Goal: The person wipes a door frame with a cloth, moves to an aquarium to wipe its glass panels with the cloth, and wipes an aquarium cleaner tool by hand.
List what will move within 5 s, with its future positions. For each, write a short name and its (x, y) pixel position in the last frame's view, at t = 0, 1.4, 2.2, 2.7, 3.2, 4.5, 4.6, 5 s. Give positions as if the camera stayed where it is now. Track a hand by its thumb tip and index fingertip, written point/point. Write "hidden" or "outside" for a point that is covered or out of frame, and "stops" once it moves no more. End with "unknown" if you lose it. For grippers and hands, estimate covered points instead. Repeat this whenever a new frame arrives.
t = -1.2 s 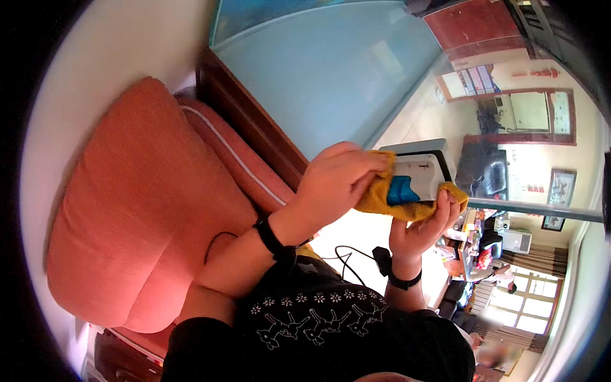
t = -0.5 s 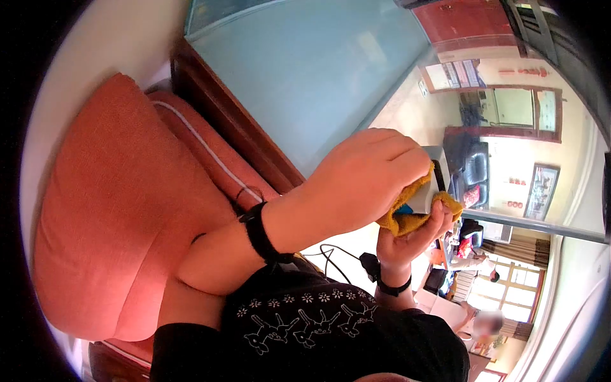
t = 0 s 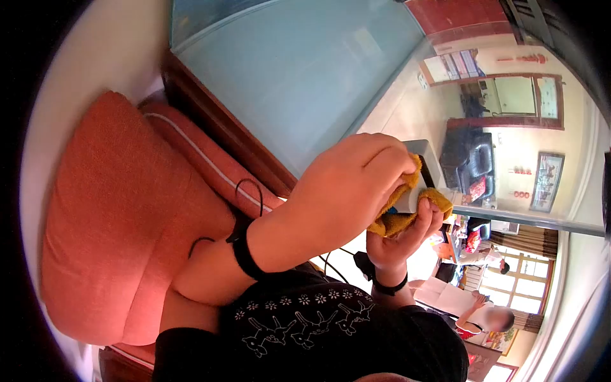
yellow cloth: (393, 220) (402, 215) (375, 219) (356, 220) (358, 224) (344, 191) (341, 194) (321, 190)
left hand: (397, 175)/(411, 164) (408, 163)/(427, 160) (357, 167)/(366, 160) (336, 185)/(345, 172) (349, 186)/(358, 174) (327, 164)/(328, 162) (329, 170)/(331, 168) (306, 160)/(308, 152)
right hand: (371, 216)/(424, 196) (372, 212)/(424, 192) (368, 216)/(419, 196) (374, 225)/(426, 209) (368, 224)/(426, 207) (342, 197)/(376, 180) (336, 198)/(363, 180) (325, 208)/(339, 200)

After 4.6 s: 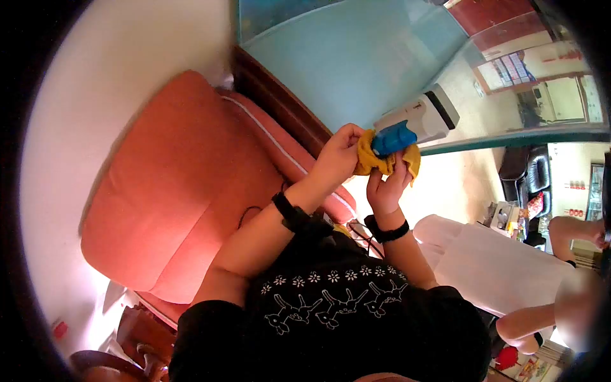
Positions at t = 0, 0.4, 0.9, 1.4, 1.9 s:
yellow cloth: (378, 161) (361, 157) (368, 154) (371, 164) (420, 139)
left hand: (366, 137)/(368, 136) (346, 127)/(348, 122) (363, 123)/(365, 120) (353, 136)/(357, 134) (401, 149)/(418, 126)
right hand: (376, 168)/(398, 149) (365, 176)/(378, 169) (384, 160)/(385, 139) (389, 172)/(393, 158) (405, 169)/(437, 142)

